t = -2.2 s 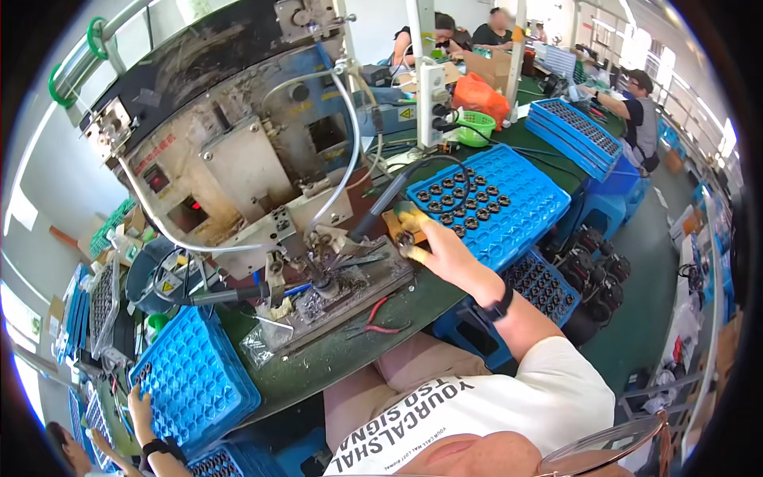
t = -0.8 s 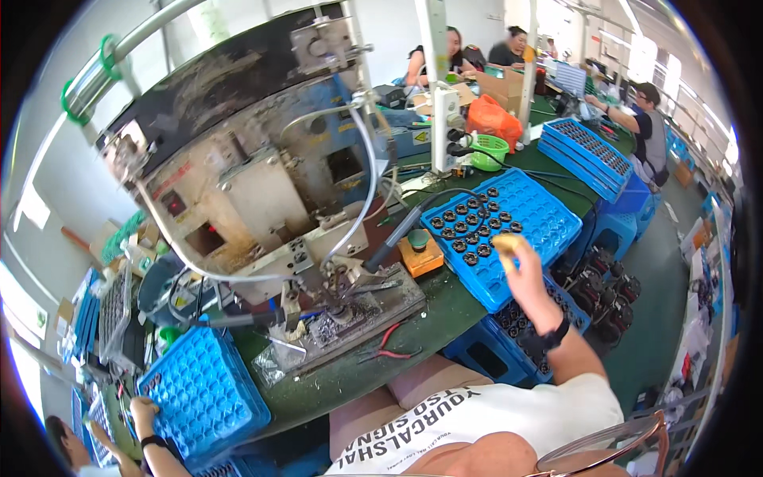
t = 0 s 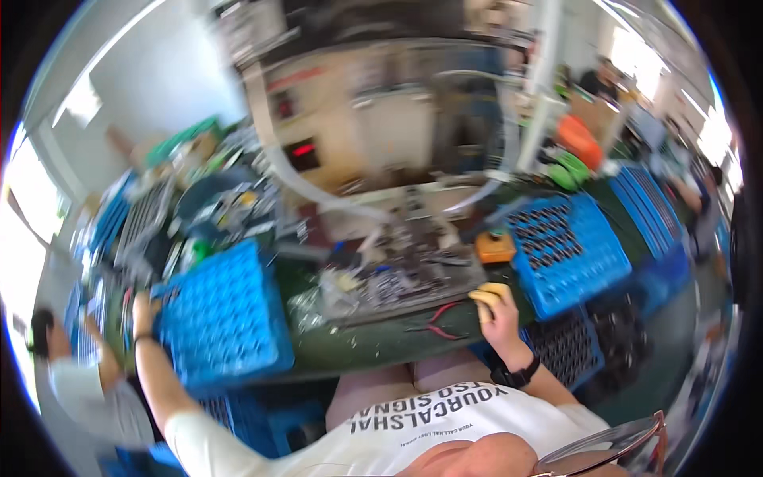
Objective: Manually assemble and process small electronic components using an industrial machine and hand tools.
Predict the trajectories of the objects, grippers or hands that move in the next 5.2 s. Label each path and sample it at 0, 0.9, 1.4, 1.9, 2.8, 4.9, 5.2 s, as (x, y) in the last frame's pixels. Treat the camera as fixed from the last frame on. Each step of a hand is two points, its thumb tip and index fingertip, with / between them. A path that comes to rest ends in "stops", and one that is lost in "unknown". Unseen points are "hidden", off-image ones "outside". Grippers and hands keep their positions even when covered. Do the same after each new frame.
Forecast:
small round black component: hidden (413, 268) (413, 268) (458, 278) (464, 315) (508, 255) (529, 276)
small round black component: hidden (268, 310) (285, 315) (332, 303) (414, 267) stops
left hand: (157, 301)/(151, 298) (275, 322)/(264, 300) (294, 325)/(281, 305) (347, 310)/(333, 286) (422, 282)/(411, 256) (349, 324)/(337, 305) (334, 325)/(332, 314)
right hand: (480, 302)/(475, 294) (478, 309)/(476, 300) (429, 287)/(440, 256) (450, 286)/(466, 263) (455, 327)/(469, 304) (490, 265)/(502, 244) (510, 284)/(515, 257)

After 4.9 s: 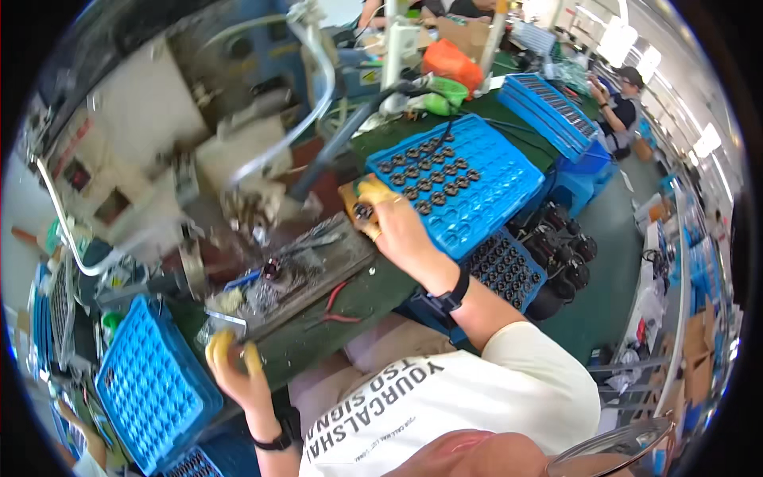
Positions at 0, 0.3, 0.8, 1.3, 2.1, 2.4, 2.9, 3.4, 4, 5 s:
small round black component: (364, 212) (385, 231) (462, 139) (453, 146) stops
small round black component: (272, 270) (272, 270) (272, 270) (272, 270) (272, 270) (272, 270) (272, 270) (273, 263) (320, 255) (366, 238)
small round black component: (105, 392) (105, 392) (105, 392) (105, 392) (111, 380) (83, 392) (153, 380) (179, 365) (261, 272) (268, 269)
left hand: (247, 346)/(226, 334) (237, 351)/(230, 342) (249, 352)/(245, 346) (252, 366)/(245, 359) (116, 375)/(112, 380) (88, 389)/(83, 385) (168, 383)/(147, 369) (194, 366)/(176, 353) (282, 275)/(258, 256) (286, 275)/(259, 254)
right hand: (361, 224)/(364, 197) (384, 239)/(379, 208) (459, 147)/(458, 133) (464, 154)/(460, 128) (377, 274)/(364, 265) (369, 276)/(357, 270) (346, 265)/(337, 255) (281, 276)/(280, 246) (314, 276)/(317, 243) (360, 255)/(364, 226)

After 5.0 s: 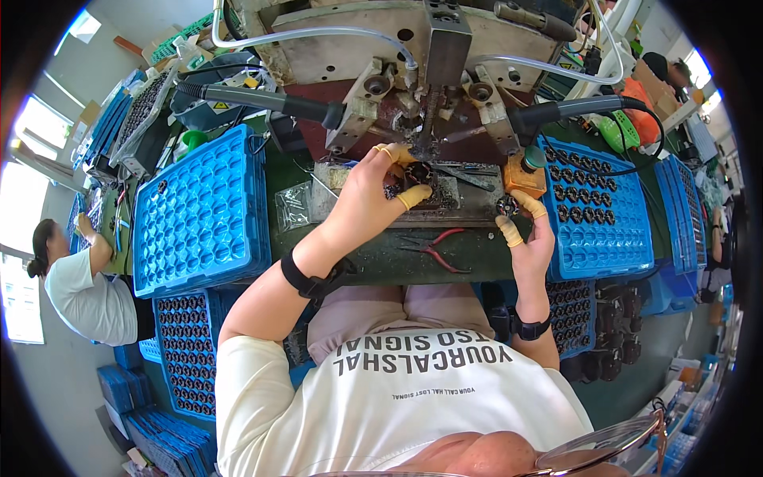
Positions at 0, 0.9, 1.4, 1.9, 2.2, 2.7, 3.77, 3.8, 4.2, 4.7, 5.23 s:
small round black component: (508, 206) (527, 205) (507, 274) (581, 275) (625, 219) (617, 201) stops
left hand: (422, 190)/(409, 154) (410, 259)/(414, 245) (489, 264)/(495, 251) (464, 282)/(469, 275) (376, 252)/(381, 246) (351, 254)/(355, 249) (352, 252)/(355, 246) (352, 252)/(355, 246) (349, 254)/(353, 249) (347, 251)/(352, 246) (342, 260)/(337, 261)
right hand: (495, 218)/(513, 195) (516, 215)/(534, 192) (496, 285)/(510, 260) (558, 272)/(570, 252) (616, 223)/(620, 208) (613, 200)/(612, 190) (607, 185)/(604, 175) (607, 185)/(604, 175) (622, 207)/(619, 195) (608, 233)/(610, 222) (678, 252)/(689, 255)

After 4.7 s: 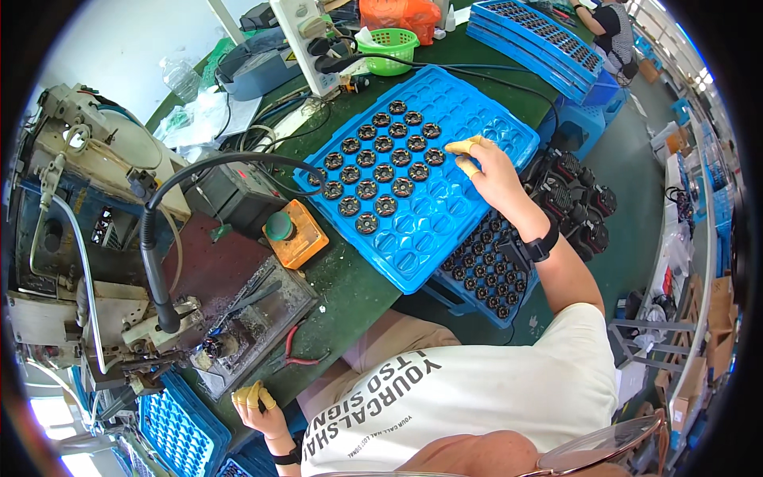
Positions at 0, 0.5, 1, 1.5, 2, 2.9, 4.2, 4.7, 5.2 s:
small round black component: (213, 346) (213, 346) (213, 346) (213, 346) (213, 346) (237, 336) (289, 283) (287, 273) (281, 398)
small round black component: (147, 422) (147, 422) (147, 422) (147, 422) (150, 416) (191, 372) (221, 333) (218, 343) (218, 343)
left hand: (259, 388)/(258, 384) (260, 398)/(262, 397) (205, 437)/(207, 432) (150, 443)/(147, 438) (153, 409)/(148, 414) (203, 372)/(182, 358) (244, 333)/(214, 319) (248, 402)/(238, 397) (281, 382)/(278, 364)
right hand: (459, 162)/(451, 150) (486, 196)/(507, 190) (374, 46)/outside (444, 132)/(426, 86) (341, 293)/(315, 258) (257, 332)/(245, 307) (306, 273)/(297, 252) (307, 262)/(293, 239) (306, 390)/(279, 378)

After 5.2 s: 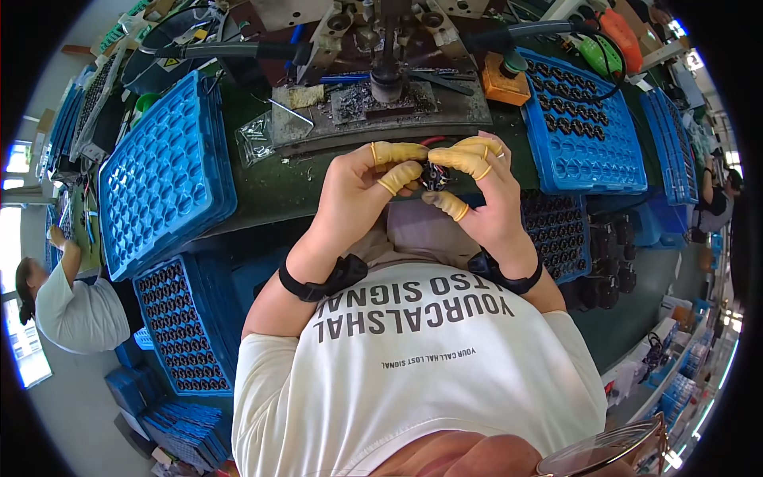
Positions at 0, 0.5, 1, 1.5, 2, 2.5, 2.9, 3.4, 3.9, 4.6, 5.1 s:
small round black component: (434, 175) (430, 180) (504, 187) (599, 95) hidden hidden hidden hidden hidden (611, 96) (611, 96)
blue plastic tray: (165, 174) (165, 174) (165, 174) (165, 174) (168, 179) (156, 171) (133, 186) (123, 86) (149, 60) stops
left hand: (414, 168)/(421, 150) (407, 177)/(414, 163) (297, 167)/(300, 154) (140, 239)/(134, 232) (109, 243)/(102, 251) (89, 242)/(94, 238) (62, 265)/(63, 254) (70, 159)/(78, 163) (29, 317)/(18, 267) unknown
right hand: (427, 197)/(436, 157) (426, 206)/(428, 159) (505, 207)/(503, 174) (596, 100)/(599, 90) (623, 109)/(623, 91) (580, 134)/(576, 120) (587, 161)/(584, 149) (558, 155)/(554, 143) (526, 154)/(523, 142) (509, 175)/(509, 162) (513, 176)/(498, 159)

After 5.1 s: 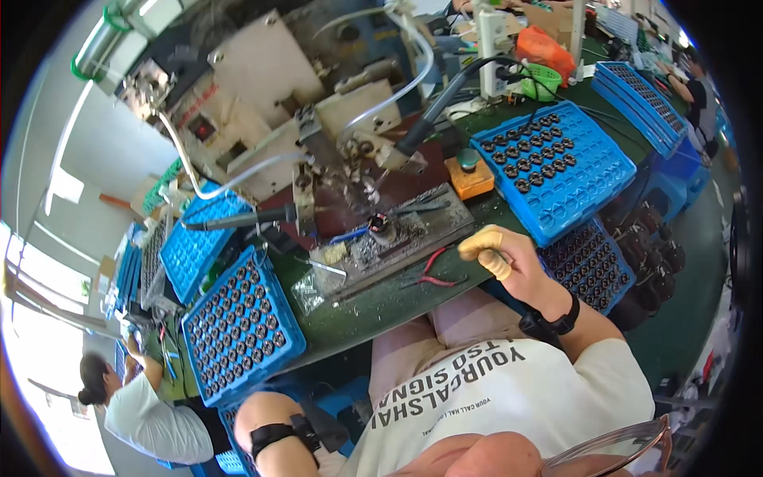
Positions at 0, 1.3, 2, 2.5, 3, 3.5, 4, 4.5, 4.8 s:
small round black component: (379, 223) (379, 223) (379, 223) (393, 223) (528, 193) (525, 202) stops
dark metal tweezers: (422, 207) (422, 207) (422, 207) (422, 207) (422, 207) (422, 207) (411, 210) (423, 198) (408, 193)
right hand: (477, 259)/(466, 251) (312, 440)/(312, 403) (419, 231)/(418, 206) (393, 240)/(393, 209) (528, 202)/(531, 180) (537, 200)/(534, 185) (431, 209)/(426, 202) (447, 207)/(442, 197) (434, 194)/(425, 188)

